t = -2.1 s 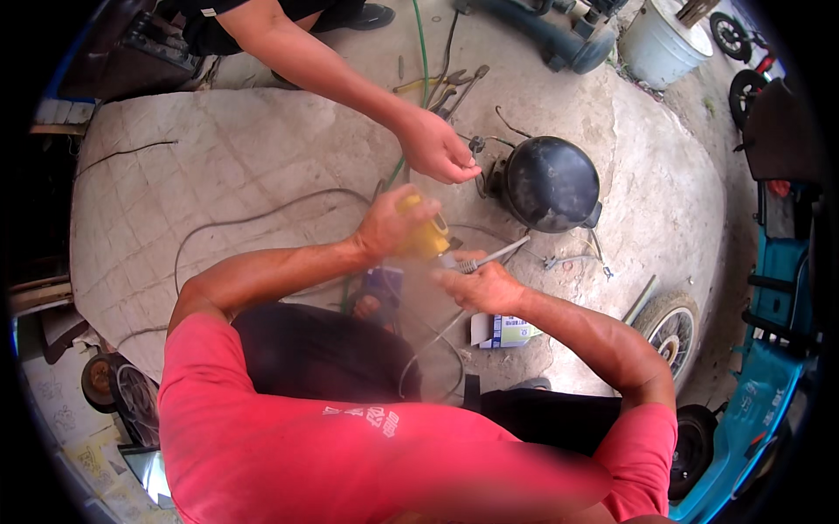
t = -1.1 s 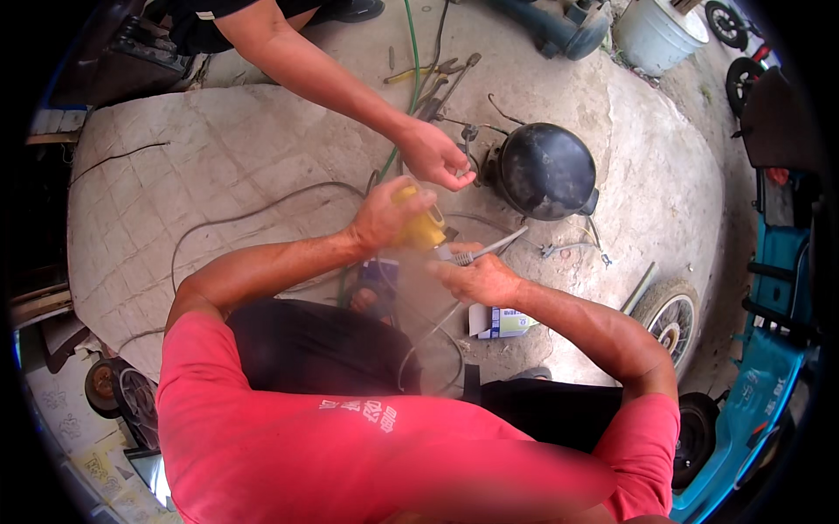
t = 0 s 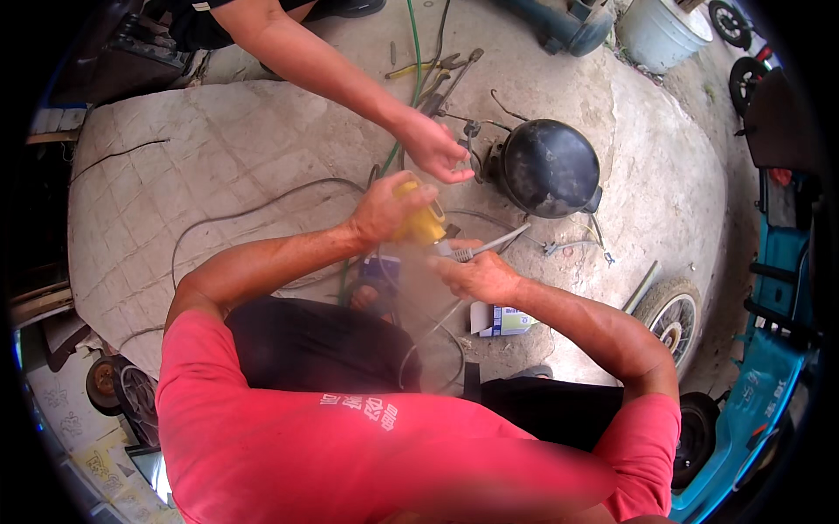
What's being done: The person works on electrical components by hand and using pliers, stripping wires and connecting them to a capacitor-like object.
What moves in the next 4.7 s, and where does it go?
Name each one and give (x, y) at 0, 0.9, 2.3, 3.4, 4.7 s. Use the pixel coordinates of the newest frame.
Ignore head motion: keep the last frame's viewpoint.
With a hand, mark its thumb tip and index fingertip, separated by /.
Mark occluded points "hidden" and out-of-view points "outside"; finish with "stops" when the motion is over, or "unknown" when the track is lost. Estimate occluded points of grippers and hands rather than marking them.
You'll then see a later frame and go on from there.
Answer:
yellow plastic fitting: (419, 217) (418, 217) hidden (409, 261) (409, 261)
gray flexible hose: (506, 237) (506, 237) (495, 244) (487, 272) (486, 268)
left hand: (430, 189)/(427, 193) (430, 189)/(423, 201) (414, 278)/(407, 260) (474, 193)/(483, 164) (469, 199)/(482, 172)
right hand: (425, 263)/(432, 262) (427, 257)/(436, 270) (453, 325)/(473, 326) (473, 204)/(489, 187) (474, 203)/(481, 187)

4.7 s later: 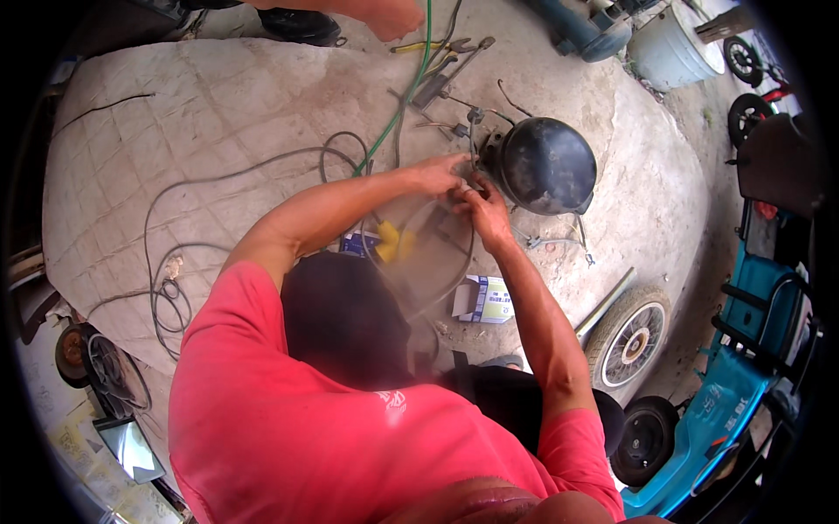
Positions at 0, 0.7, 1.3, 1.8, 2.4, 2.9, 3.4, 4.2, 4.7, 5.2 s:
left hand: (459, 184)/(475, 159) (460, 183)/(462, 181) (454, 153)/(459, 142) (460, 133)/(471, 116) (444, 147)/(449, 141) (442, 153)/(446, 147) (439, 156)/(445, 151) (440, 158)/(445, 153) (437, 151)/(443, 146) (405, 92)/(402, 81)
right hand: (466, 189)/(473, 174) (464, 189)/(473, 175) (470, 167)/(470, 159) stops

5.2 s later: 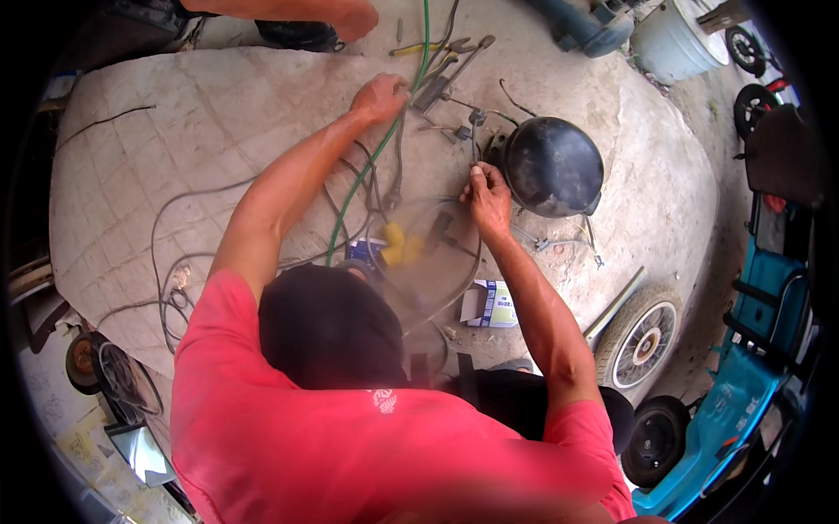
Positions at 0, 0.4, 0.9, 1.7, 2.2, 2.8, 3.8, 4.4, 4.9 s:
yellow-handled pliers: (440, 46) (440, 46) (438, 46) (342, 115) (350, 104) (340, 107) (343, 119) (334, 113) (329, 87)
black power cord with plug: (392, 196) (392, 196) (392, 196) (373, 168) (366, 168) (352, 161) (346, 154) stops
green hose: (397, 119) (397, 119) (397, 119) (350, 105) (356, 99) (347, 97) (339, 144) stops
left hand: (406, 95)/(402, 84) (407, 65)/(405, 52) (406, 61)/(411, 53) (310, 145)/(309, 139) (323, 108)/(324, 111) (327, 115)/(326, 119) (347, 133)/(340, 143) (336, 117)/(331, 126) (333, 120)/(325, 123)

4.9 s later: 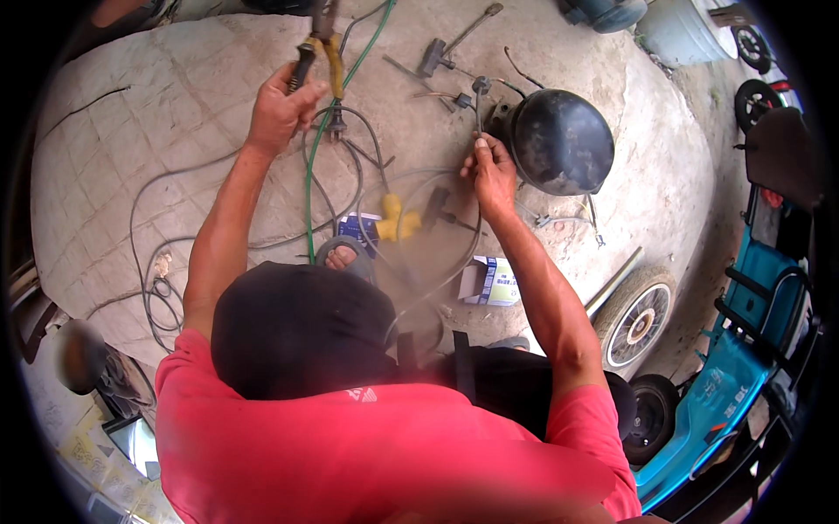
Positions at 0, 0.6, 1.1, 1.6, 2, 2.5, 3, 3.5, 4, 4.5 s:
yellow-handled pliers: (320, 46) (431, 154) (429, 149) (428, 158) (420, 146) (417, 135) (411, 151) (436, 141) (448, 135) (450, 136)
left hand: (322, 85)/(312, 89) (410, 183)/(423, 175) (406, 181)/(422, 171) (411, 192)/(428, 178) (408, 178)/(429, 160) (414, 173)/(420, 160) (406, 186)/(403, 176) (401, 166)/(427, 141) (413, 153)/(439, 135) (417, 151)/(439, 123)

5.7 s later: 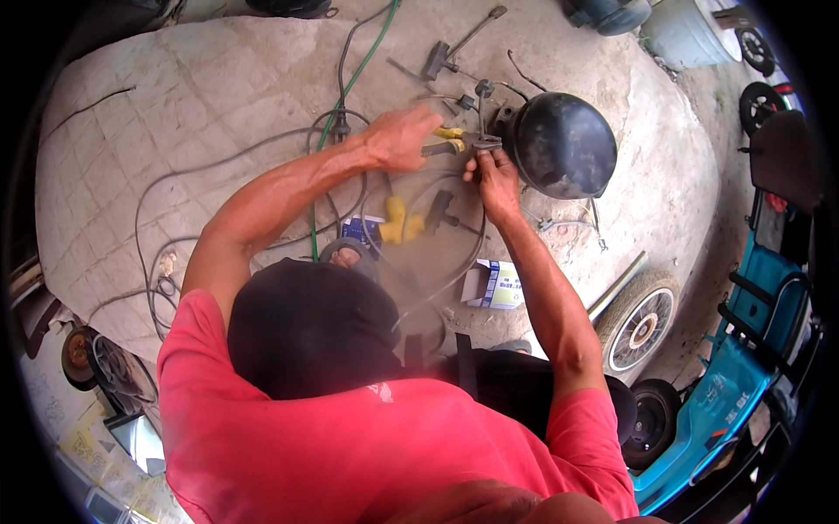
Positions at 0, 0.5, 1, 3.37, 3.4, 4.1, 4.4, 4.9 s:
gray flexible hose: (480, 244) (478, 245) (476, 249) (478, 246) (477, 246) (474, 257) stops
yellow-handled pliers: (451, 140) (451, 140) (451, 142) (442, 140) (442, 140) (442, 139) (421, 137) (426, 140)
left hand: (420, 154)/(435, 126) (421, 154)/(433, 125) (422, 155)/(422, 128) (417, 153)/(418, 131) (417, 153)/(418, 131) (417, 160)/(431, 138) (400, 161)/(411, 137) (407, 161)/(407, 149)

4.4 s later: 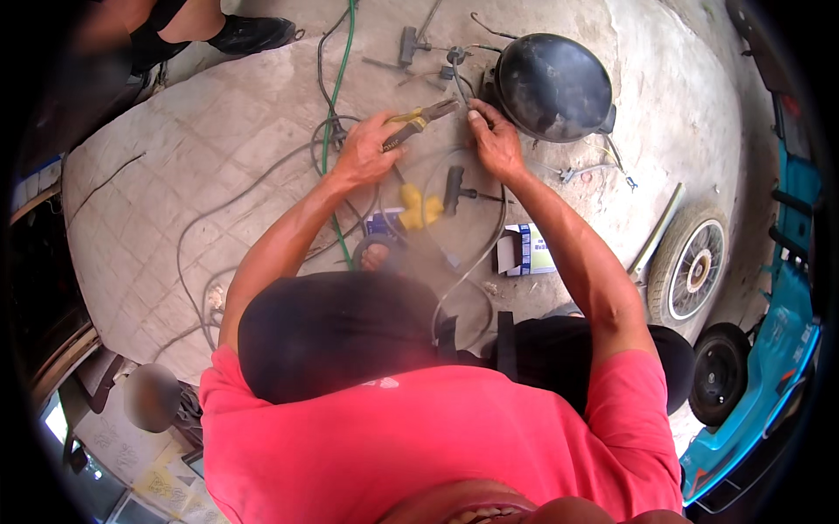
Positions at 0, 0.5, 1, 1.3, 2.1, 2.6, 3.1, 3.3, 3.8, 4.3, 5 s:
right hand: (472, 115)/(470, 105) (472, 117)/(470, 106) (469, 113)/(467, 98) (468, 111)/(469, 96) (469, 114)/(473, 104) (460, 108)/(460, 83) (465, 123)/(469, 107) (466, 124)/(472, 114) (460, 112)/(457, 86) (464, 125)/(466, 112) (466, 129)/(466, 110)

